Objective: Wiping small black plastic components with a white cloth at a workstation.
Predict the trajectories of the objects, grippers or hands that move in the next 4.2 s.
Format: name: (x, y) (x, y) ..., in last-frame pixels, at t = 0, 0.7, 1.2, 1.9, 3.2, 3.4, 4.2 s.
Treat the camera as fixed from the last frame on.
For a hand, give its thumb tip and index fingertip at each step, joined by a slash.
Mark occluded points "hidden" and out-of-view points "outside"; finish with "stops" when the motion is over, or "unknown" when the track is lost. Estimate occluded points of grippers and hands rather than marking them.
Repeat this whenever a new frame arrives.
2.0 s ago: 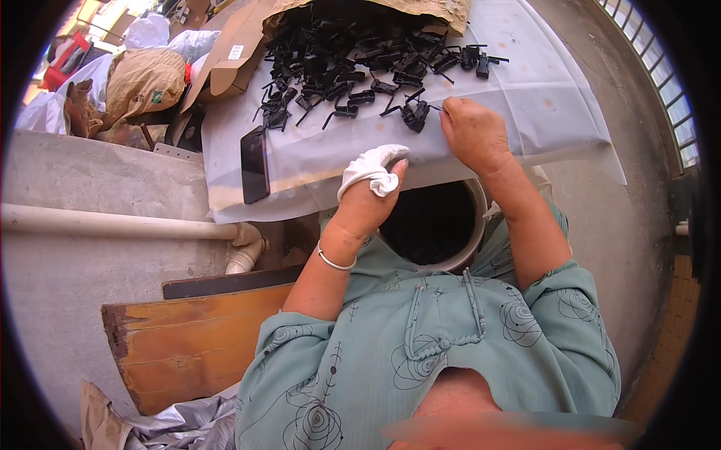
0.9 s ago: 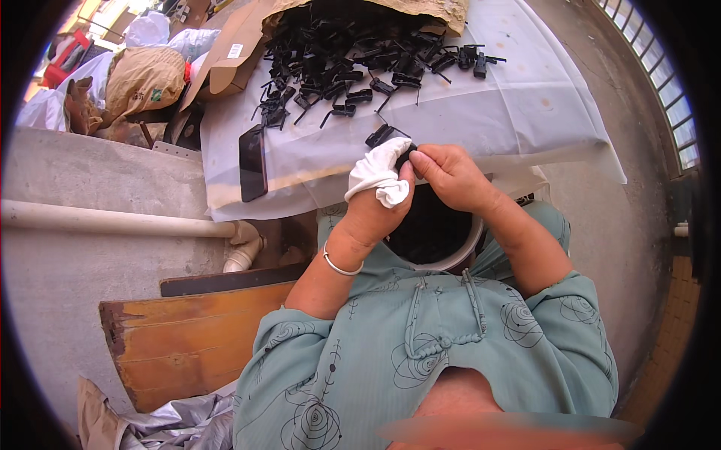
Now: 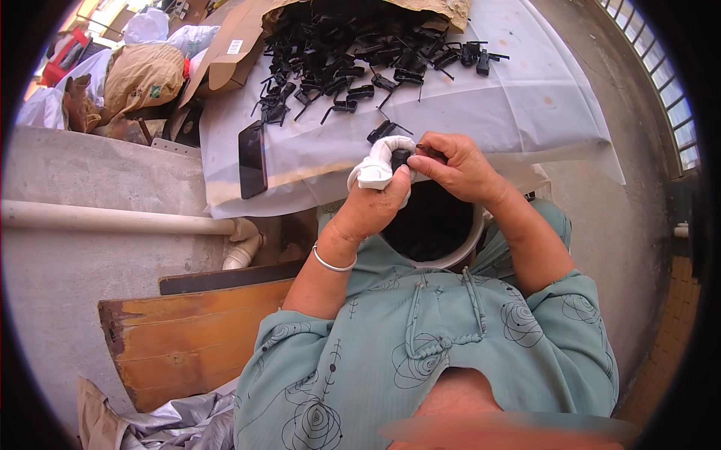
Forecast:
small trimming blade: (426, 150) (429, 141) (431, 135) (428, 139) hidden hidden (423, 150)
black plastic component: (400, 159) (380, 169) (409, 177) hidden hidden hidden hidden
black plastic component: (382, 132) (382, 132) hidden hidden (397, 156) (402, 154) (397, 159)
left hand: (407, 168)/(409, 148) (389, 175)/(386, 156) (392, 177)/(404, 155) (413, 164)/(407, 140) (401, 164)/(395, 140) (403, 167)/(399, 143) (401, 169)/(404, 148)
right hand: (413, 161)/(421, 160) (390, 162)/(399, 170) (423, 138)/(430, 141) (407, 152)/(423, 154) (405, 155)/(406, 175) (404, 156)/(404, 176) (408, 163)/(415, 166)

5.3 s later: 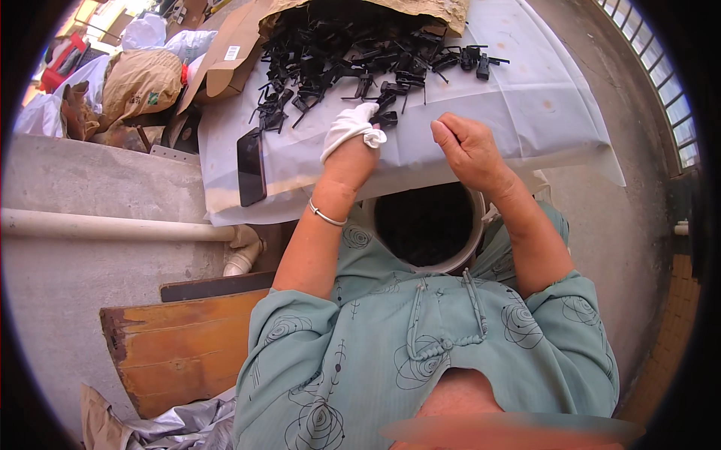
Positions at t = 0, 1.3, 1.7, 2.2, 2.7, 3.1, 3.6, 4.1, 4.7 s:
small trimming blade: hidden hidden hidden (431, 156) (440, 166) (428, 159) (426, 164) (416, 169) (404, 175)
black plastic component: (384, 119) (407, 155) (402, 158) (379, 150) (392, 158) (403, 167) (403, 174) (399, 172) (387, 172)
left hand: (373, 124)/(369, 104) (414, 162)/(410, 140) (406, 167)/(402, 146) (385, 150)/(385, 136) (387, 162)/(397, 139) (408, 174)/(413, 151) (411, 182)/(412, 160) (405, 180)/(405, 159) (393, 182)/(398, 161)
right hand: (433, 128)/(442, 139) (415, 152)/(423, 165) (408, 155)/(414, 171) (417, 163)/(418, 160) (421, 175)/(421, 170) (412, 174)/(425, 172) (410, 171)/(421, 177) (406, 172)/(417, 186) (409, 173)/(417, 185)

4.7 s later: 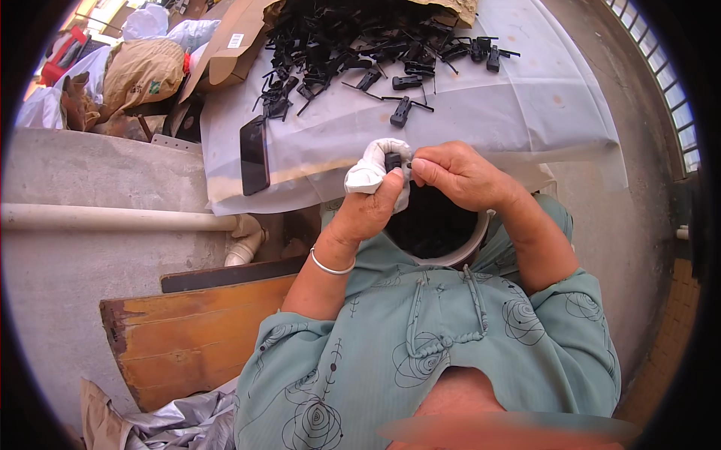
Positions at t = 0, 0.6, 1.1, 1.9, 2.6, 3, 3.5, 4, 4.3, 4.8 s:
small trimming blade: (410, 165) (422, 144) (431, 129) (435, 138) (438, 147) (434, 148) (494, 102) (538, 69) (517, 64) (480, 59)
black plastic component: (393, 162) (392, 162) (407, 170) hidden hidden hidden hidden hidden hidden hidden
black plastic component: (401, 111) (401, 111) (395, 120) (410, 155) (389, 148) (407, 157) (407, 160) hidden hidden hidden
bunch of black plastic components: hidden hidden hidden hidden hidden hidden (324, 65) (324, 65) (327, 68) (407, 87)
left hand: (399, 172)/(405, 152) (401, 169)/(398, 148) (402, 141)/(383, 126) (410, 164)/(405, 140) (392, 150)/(391, 126) (412, 169)/(416, 145) (414, 166)/(414, 148) (336, 108)/(325, 92) (312, 38)/(296, 38) (388, 65)/(380, 60)
right hand: (416, 164)/(423, 176) (402, 163)/(412, 171) (425, 131)/(434, 134) (414, 156)/(423, 169) (429, 159)/(424, 154) (419, 163)/(425, 164) (417, 158)/(425, 167) (528, 63)/(533, 66) (493, 41)/(500, 45) (472, 63)/(477, 60)

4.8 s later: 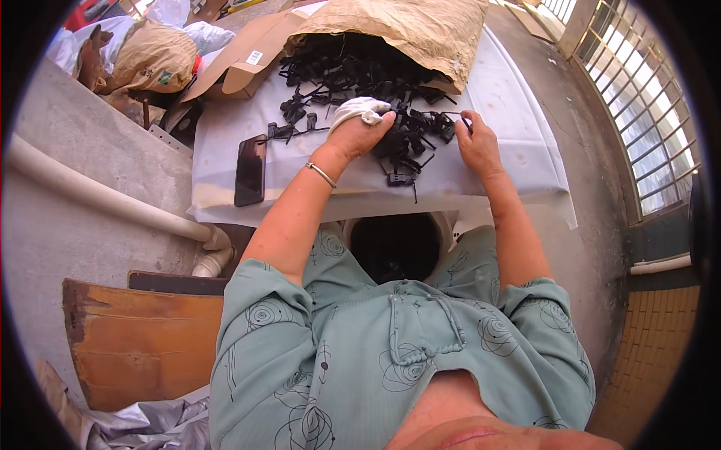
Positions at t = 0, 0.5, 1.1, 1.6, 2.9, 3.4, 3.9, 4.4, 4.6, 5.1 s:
small trimming blade: (464, 120) hidden hidden hidden hidden hidden hidden hidden hidden (420, 216)
bunch of black plastic components: (400, 135) (385, 129) stops
black plastic component: hidden hidden hidden hidden hidden (386, 149) (397, 157) (401, 200) (403, 207) (397, 217)
left hand: (391, 114)/(383, 108) (384, 174)/(391, 159) (346, 169)/(346, 161) (353, 185)/(355, 173) (391, 126)/(382, 117) (374, 109)/(362, 98) (399, 167)/(397, 153) (404, 210)/(403, 190) (405, 216)/(403, 197) (407, 228)/(401, 208)
right hand: (457, 123)/(461, 121) (541, 238)/(537, 243) (471, 351)/(468, 356) (506, 318)/(500, 323) (396, 143)/(393, 135) (403, 113)/(406, 116) (398, 168)/(406, 164) (414, 204)/(417, 216) (412, 210)/(414, 226) (415, 230)/(413, 230)

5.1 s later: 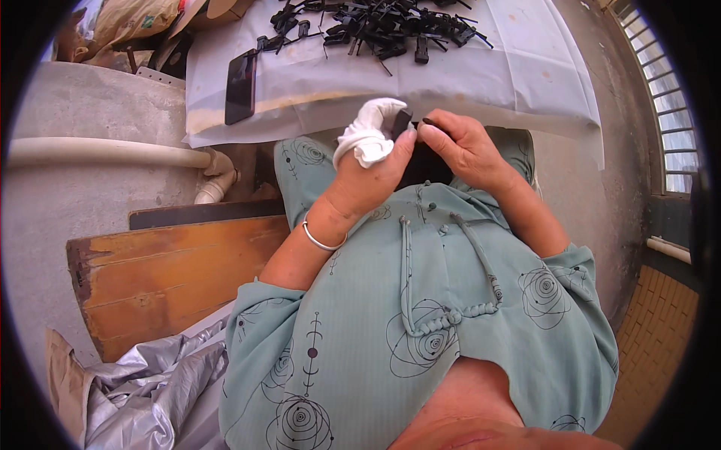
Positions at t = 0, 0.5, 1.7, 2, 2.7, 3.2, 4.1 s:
small trimming blade: (428, 121) (440, 149) hidden hidden hidden hidden hidden
black plastic component: (401, 123) (408, 147) hidden hidden hidden hidden hidden
black plastic component: hidden hidden hidden hidden hidden (408, 158) (389, 150)
left hand: (412, 134)/(405, 112) (409, 161)/(412, 124) (375, 164)/(370, 142) (365, 165)/(367, 156) (379, 188)/(381, 177) (390, 146)/(411, 159) (391, 164)/(387, 137)
right hand: (421, 137)/(419, 138) (421, 155)/(428, 152) (429, 154)/(431, 149) (430, 157)/(427, 153) (444, 173)/(441, 170) (411, 173)/(397, 156) (402, 156)/(409, 162)

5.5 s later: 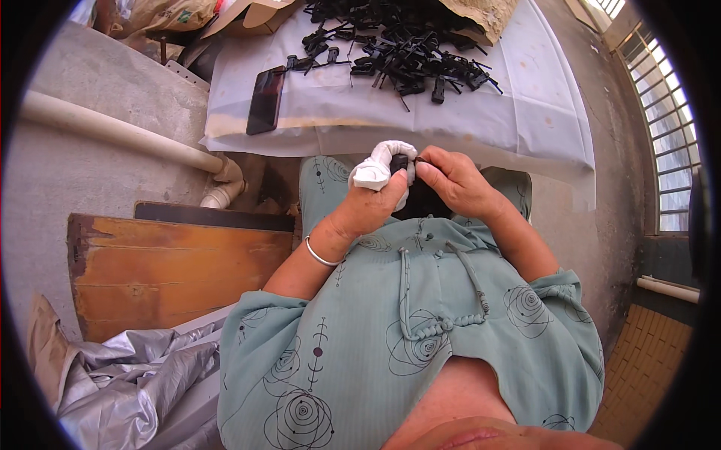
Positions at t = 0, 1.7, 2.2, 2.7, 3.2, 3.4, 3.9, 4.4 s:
small trimming blade: (420, 160) (437, 127) (438, 139) (439, 153) (439, 137) (439, 131) (438, 117) hidden
black plastic component: hidden (420, 148) (411, 151) (404, 142) (404, 152) (399, 154) hidden hidden
left hand: (404, 175)/(410, 152) (423, 156)/(426, 136) (415, 156)/(413, 138) (406, 146)/(404, 122) (415, 160)/(415, 145) (410, 164)/(406, 146) (396, 132)/(401, 121) (395, 127)/(390, 120)
right hand: (417, 166)/(423, 171) (420, 137)/(432, 136) (418, 146)/(424, 158) (425, 158)/(423, 153) (416, 153)/(421, 163) (411, 151)/(417, 160) (440, 124)/(440, 118) (413, 132)/(415, 125)

